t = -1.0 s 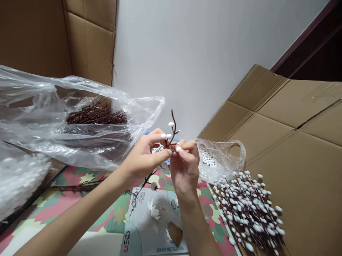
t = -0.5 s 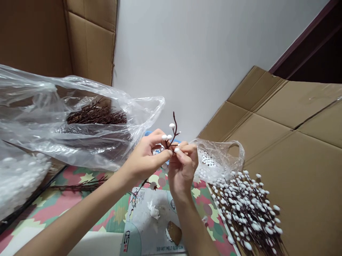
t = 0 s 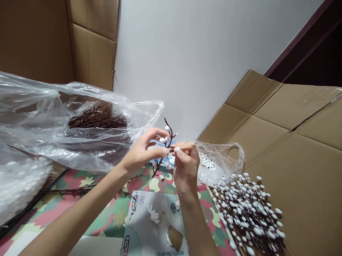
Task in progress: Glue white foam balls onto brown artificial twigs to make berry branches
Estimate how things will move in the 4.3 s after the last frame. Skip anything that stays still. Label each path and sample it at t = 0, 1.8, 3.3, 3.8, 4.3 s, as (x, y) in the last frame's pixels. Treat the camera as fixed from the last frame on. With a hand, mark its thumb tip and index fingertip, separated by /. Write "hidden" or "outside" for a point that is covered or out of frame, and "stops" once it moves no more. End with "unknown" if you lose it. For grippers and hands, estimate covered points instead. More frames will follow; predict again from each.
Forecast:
brown twig with white berries: (162, 158) (149, 167) (165, 189) (159, 187) (156, 187)
small white foam ball: (176, 149) (165, 147) (182, 172) (178, 164) hidden
large white foam berry: hidden hidden (188, 155) (185, 158) (181, 160)
left hand: (168, 150)/(168, 140) (165, 146)/(162, 148) (180, 166)/(174, 168) (178, 162)/(168, 167) (178, 162)/(170, 166)
right hand: (176, 149)/(178, 152) (201, 155)/(204, 155) (188, 157)/(194, 156) (183, 161)/(191, 159) (179, 163)/(187, 162)

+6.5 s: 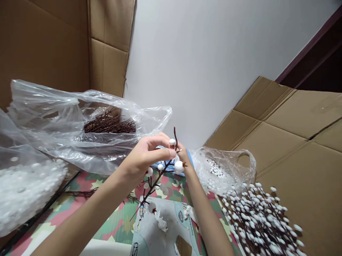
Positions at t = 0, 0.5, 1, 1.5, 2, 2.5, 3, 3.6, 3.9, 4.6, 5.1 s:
brown twig with white berries: (158, 178) (172, 183) (173, 184) (172, 183) (172, 183) (180, 183) (180, 210) outside outside outside outside
large white foam berry: (179, 166) (188, 177) (192, 179) (191, 179) (191, 178) (198, 176) (197, 210) outside outside outside outside
small white foam ball: hidden (193, 159) (195, 162) (193, 162) (192, 163) (198, 160) (200, 186) outside outside hidden hidden
small brown cardboard piece: (183, 247) (183, 247) (183, 247) (183, 247) (183, 247) (183, 247) (183, 247) (183, 247) (193, 245) outside (166, 249)
left hand: (177, 153)/(173, 155) (188, 164)/(184, 165) (190, 165)/(186, 168) (189, 165)/(187, 167) (191, 165)/(188, 167) (182, 157)/(185, 150) (192, 171)/(191, 177) outside outside outside outside
right hand: (173, 144)/(174, 149) (194, 158)/(196, 164) (196, 161)/(199, 167) (194, 161)/(197, 167) (194, 162)/(196, 168) (200, 159)/(202, 163) (212, 176)/(209, 172) (188, 247)/(190, 250) (200, 245)/(203, 248) outside (176, 253)/(176, 255)

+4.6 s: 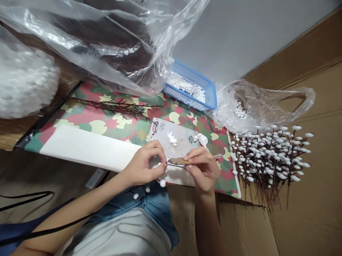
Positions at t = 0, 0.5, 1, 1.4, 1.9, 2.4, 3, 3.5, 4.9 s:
small brown cardboard piece: (178, 161) (179, 155) (185, 158) (182, 159) (187, 153) (176, 153) (178, 153) (176, 155) (190, 156)
right hand: (188, 162)/(189, 164) (187, 158)/(188, 160) (190, 159)/(192, 160) (188, 160)/(190, 162) (190, 156)/(194, 155) (179, 152)/(185, 152) (183, 155)/(188, 157) (183, 157)/(187, 160) unknown

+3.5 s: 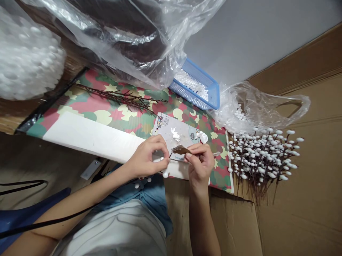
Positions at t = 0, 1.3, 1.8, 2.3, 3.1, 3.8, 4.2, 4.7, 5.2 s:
large white foam berry: (165, 174) (167, 176) (166, 173) (166, 174) (165, 177) (166, 180) stops
small brown cardboard piece: (181, 150) (193, 152) (193, 152) (193, 152) hidden hidden hidden hidden hidden
large white foam berry: hidden hidden hidden hidden (180, 145) (174, 151) (175, 154) stops

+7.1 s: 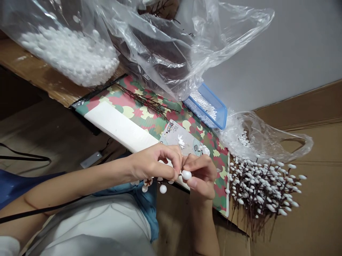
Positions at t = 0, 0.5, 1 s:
brown twig with white berries: (159, 180) (160, 182) (206, 161)
large white foam berry: (163, 188) (162, 190) (220, 153)
large white foam berry: (186, 175) (184, 175) (261, 119)
left hand: (176, 180)/(174, 182) (176, 181)/(173, 182) (244, 129)/(226, 140)
right hand: (189, 179)/(187, 172) (187, 181)/(184, 174) (187, 168)/(180, 165)

